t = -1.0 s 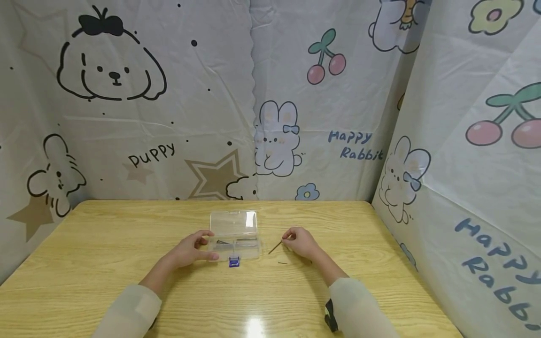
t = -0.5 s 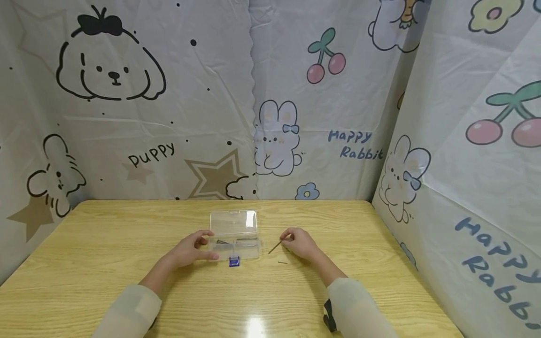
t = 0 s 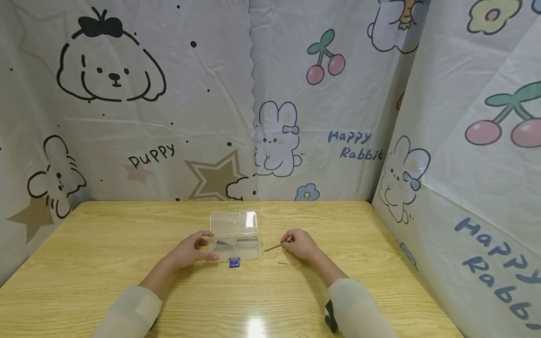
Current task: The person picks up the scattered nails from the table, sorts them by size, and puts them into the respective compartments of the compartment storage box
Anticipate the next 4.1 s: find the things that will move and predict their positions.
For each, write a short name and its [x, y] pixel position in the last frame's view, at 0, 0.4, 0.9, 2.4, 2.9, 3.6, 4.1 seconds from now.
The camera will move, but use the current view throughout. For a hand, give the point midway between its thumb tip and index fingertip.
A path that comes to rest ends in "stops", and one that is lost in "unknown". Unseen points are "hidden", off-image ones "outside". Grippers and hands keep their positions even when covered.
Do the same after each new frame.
long metal nail: [274, 247] [276, 246] [274, 240] [253, 235] [248, 237] [245, 239] hidden
right hand: [281, 241] [283, 240] [282, 236] [260, 233] [256, 234] [254, 236] [266, 235]

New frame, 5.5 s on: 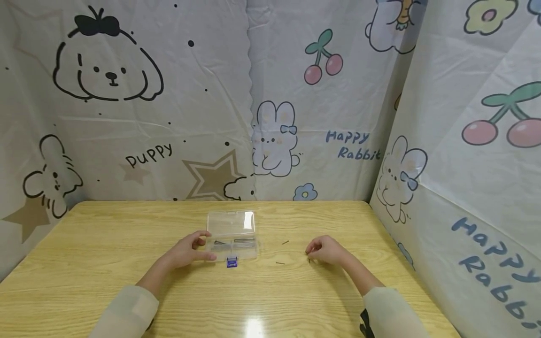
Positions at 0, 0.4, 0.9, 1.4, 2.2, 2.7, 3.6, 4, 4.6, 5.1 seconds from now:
short metal nail: [309, 258] [309, 259] [304, 259] [297, 252] [276, 246] [261, 246] [242, 246] [240, 248] stops
right hand: [306, 252] [307, 254] [306, 255] [299, 250] [279, 244] [265, 245] [245, 247] [243, 247] [243, 247] [251, 244]

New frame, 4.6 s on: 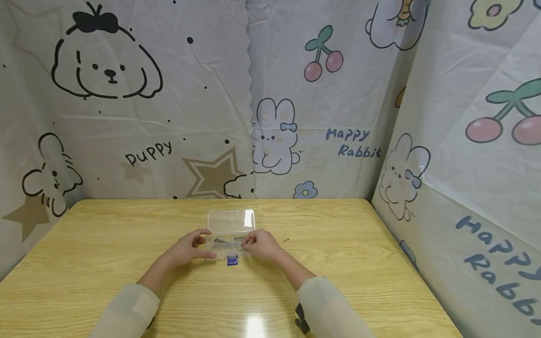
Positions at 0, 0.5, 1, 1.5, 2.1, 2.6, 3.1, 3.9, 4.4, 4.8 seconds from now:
short metal nail: [280, 261] [280, 261] [280, 261] [280, 259] [277, 258] [265, 249] [255, 247] [247, 245] [247, 246] hidden
right hand: [243, 245] [251, 242] [275, 249] [283, 257] [281, 257] [269, 249] [260, 246] [252, 245] stops

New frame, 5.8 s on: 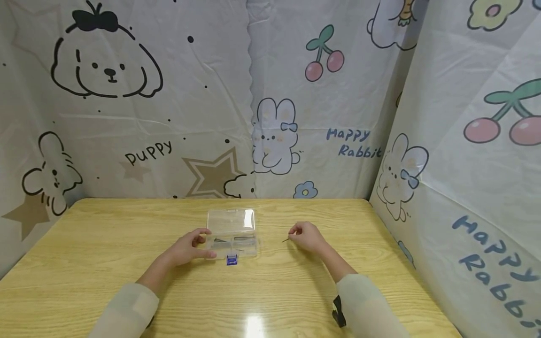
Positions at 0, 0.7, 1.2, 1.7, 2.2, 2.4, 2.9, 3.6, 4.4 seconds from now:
short metal nail: [286, 239] [286, 241] [287, 241] [286, 241] [277, 240] [272, 240] [256, 242] [250, 245] [248, 247]
right hand: [288, 234] [285, 237] [287, 238] [287, 240] [278, 238] [274, 238] [259, 241] [252, 243] [252, 244]

